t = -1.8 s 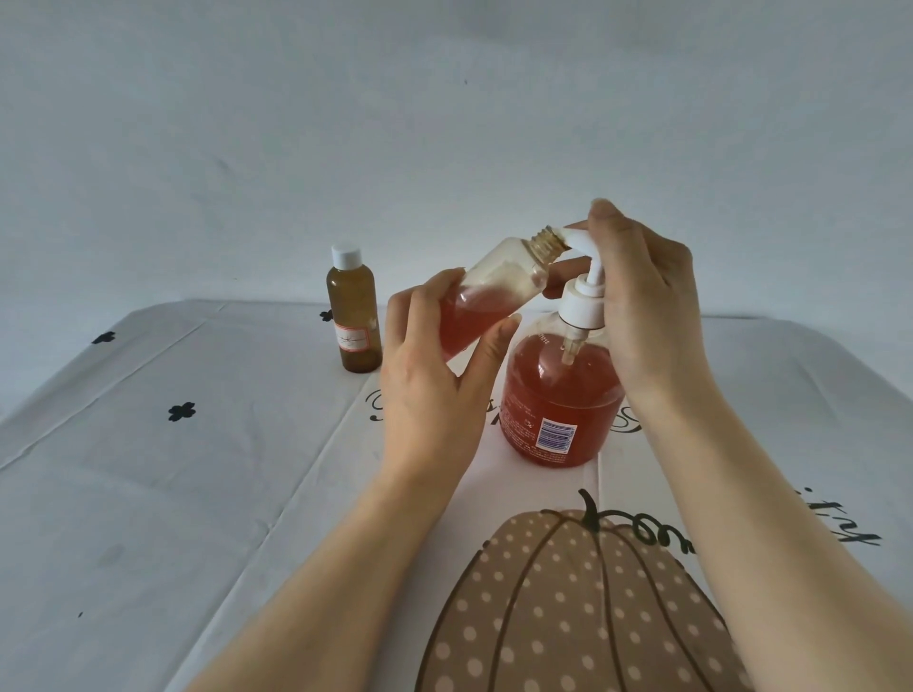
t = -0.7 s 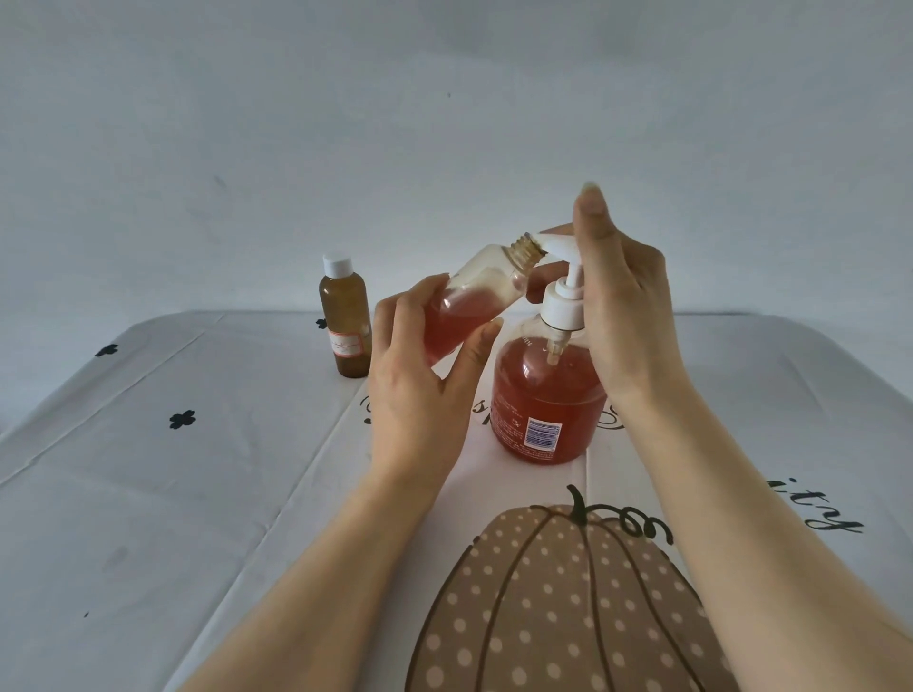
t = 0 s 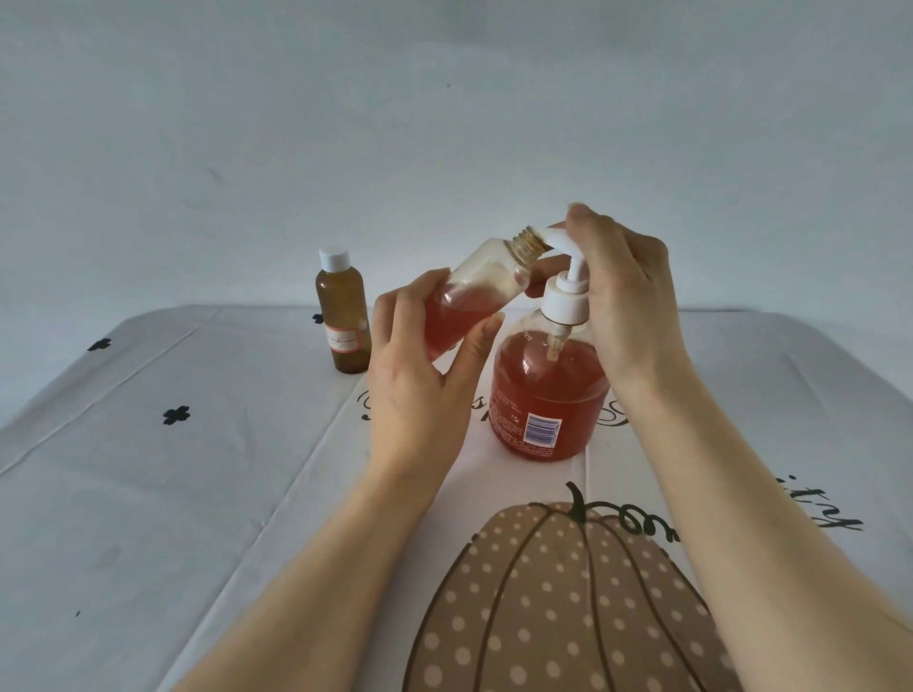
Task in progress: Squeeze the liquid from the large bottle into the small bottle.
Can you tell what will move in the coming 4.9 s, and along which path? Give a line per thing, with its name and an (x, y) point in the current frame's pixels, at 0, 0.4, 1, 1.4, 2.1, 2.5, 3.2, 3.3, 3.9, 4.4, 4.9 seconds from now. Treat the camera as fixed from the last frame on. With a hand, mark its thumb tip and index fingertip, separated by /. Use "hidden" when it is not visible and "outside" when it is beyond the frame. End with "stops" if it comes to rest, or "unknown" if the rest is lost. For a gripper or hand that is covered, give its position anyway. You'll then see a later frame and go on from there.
small clear plastic bottle: (475, 293) (470, 304) (471, 293) (470, 294) (471, 293) (472, 291) (469, 309) (468, 307) (473, 292) (472, 307) (465, 311)
right hand: (564, 216)/(543, 266) (560, 251)/(530, 289) (560, 188)/(520, 252) (557, 225)/(530, 265) (566, 199)/(532, 264) (573, 177)/(521, 257) (563, 247)/(524, 286) (561, 241)/(523, 285) (578, 185)/(521, 214) (561, 243)/(517, 260) (560, 247)/(523, 284)

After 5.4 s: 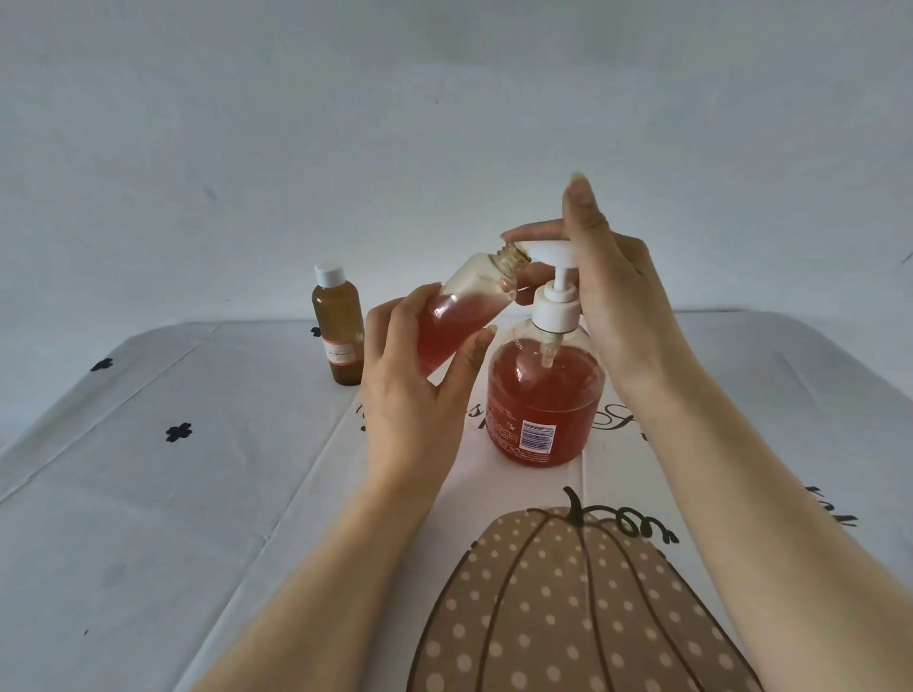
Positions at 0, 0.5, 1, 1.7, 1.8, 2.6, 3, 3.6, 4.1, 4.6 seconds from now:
right hand: (575, 178)/(502, 238) (557, 240)/(537, 285) (560, 203)/(513, 262) (556, 231)/(519, 262) (558, 241)/(532, 279) (558, 190)/(505, 249) (555, 213)/(509, 249) (552, 251)/(524, 297) (556, 196)/(512, 250) (544, 235)/(509, 268)

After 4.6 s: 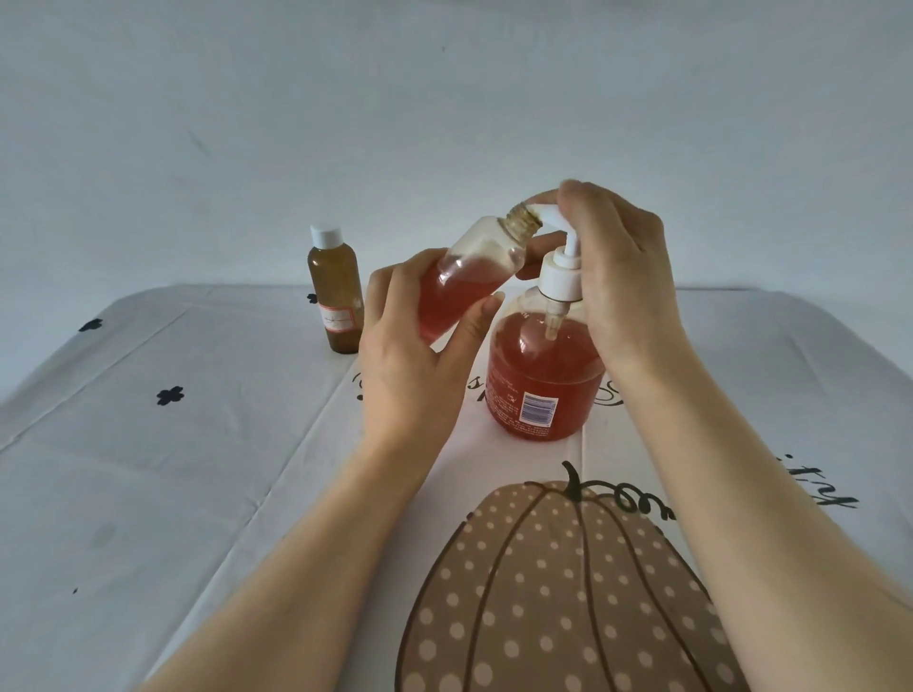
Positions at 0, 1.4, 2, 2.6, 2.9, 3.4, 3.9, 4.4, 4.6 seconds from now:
small clear plastic bottle: (469, 271) (468, 284) (472, 280) (472, 281) (471, 291) (473, 279) (472, 279) (472, 293) (472, 292)
left hand: (488, 290)/(442, 255) (497, 300)/(448, 257) (498, 296)/(451, 255) (498, 298)/(452, 256) (501, 306)/(455, 266) (502, 297)/(455, 256) (502, 295)/(458, 256) (501, 304)/(449, 269) (499, 306)/(448, 267)
right hand: (557, 198)/(518, 233) (557, 209)/(537, 259) (563, 157)/(511, 210) (554, 207)/(514, 229) (552, 216)/(533, 262) (571, 148)/(512, 219) (563, 192)/(519, 232) (553, 221)/(534, 263) (561, 212)/(542, 262)

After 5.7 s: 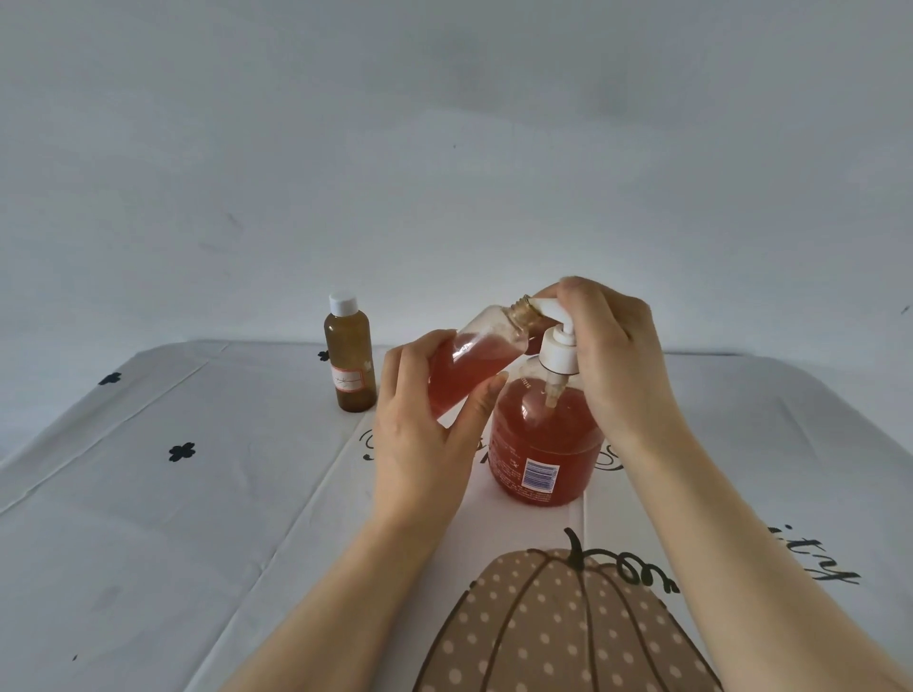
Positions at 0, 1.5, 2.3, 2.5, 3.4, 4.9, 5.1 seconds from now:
right hand: (560, 292)/(542, 333) (559, 293)/(519, 313) (588, 236)/(520, 281) (579, 231)/(519, 282) (558, 268)/(523, 318) (554, 295)/(527, 331) (574, 241)/(515, 292)

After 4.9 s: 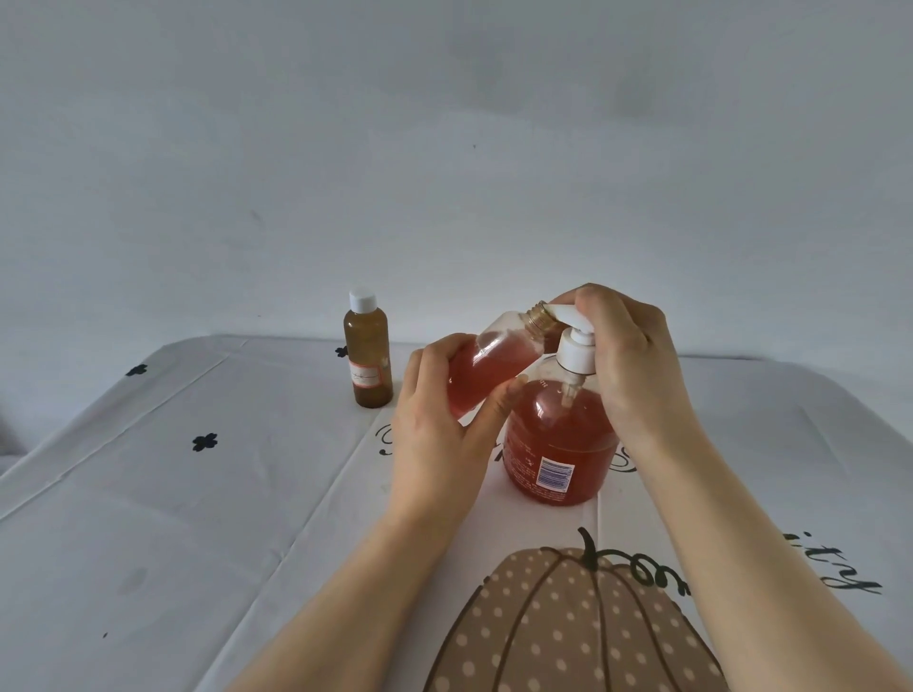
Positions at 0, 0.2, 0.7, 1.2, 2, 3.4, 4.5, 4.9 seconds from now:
right hand: (573, 296)/(545, 330) (594, 242)/(534, 292) (590, 255)/(540, 277) (585, 295)/(547, 312) (605, 235)/(542, 269) (593, 294)/(548, 312) (601, 264)/(553, 288) (582, 290)/(543, 304)

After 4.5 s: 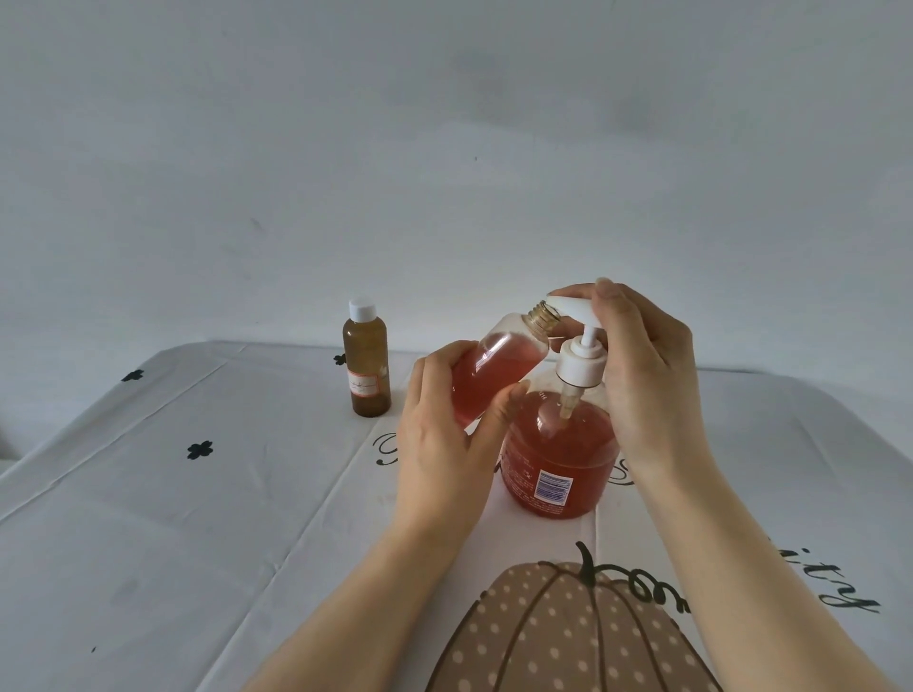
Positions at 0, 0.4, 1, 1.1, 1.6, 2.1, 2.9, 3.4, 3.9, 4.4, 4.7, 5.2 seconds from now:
right hand: (601, 279)/(553, 302) (582, 303)/(543, 317) (592, 297)/(545, 314) (593, 275)/(540, 302) (587, 275)/(538, 298) (575, 303)/(535, 314) (598, 266)/(543, 294) (588, 278)/(537, 301) (577, 304)/(536, 322) (578, 291)/(541, 326) (595, 262)/(538, 302) (584, 282)/(537, 305)

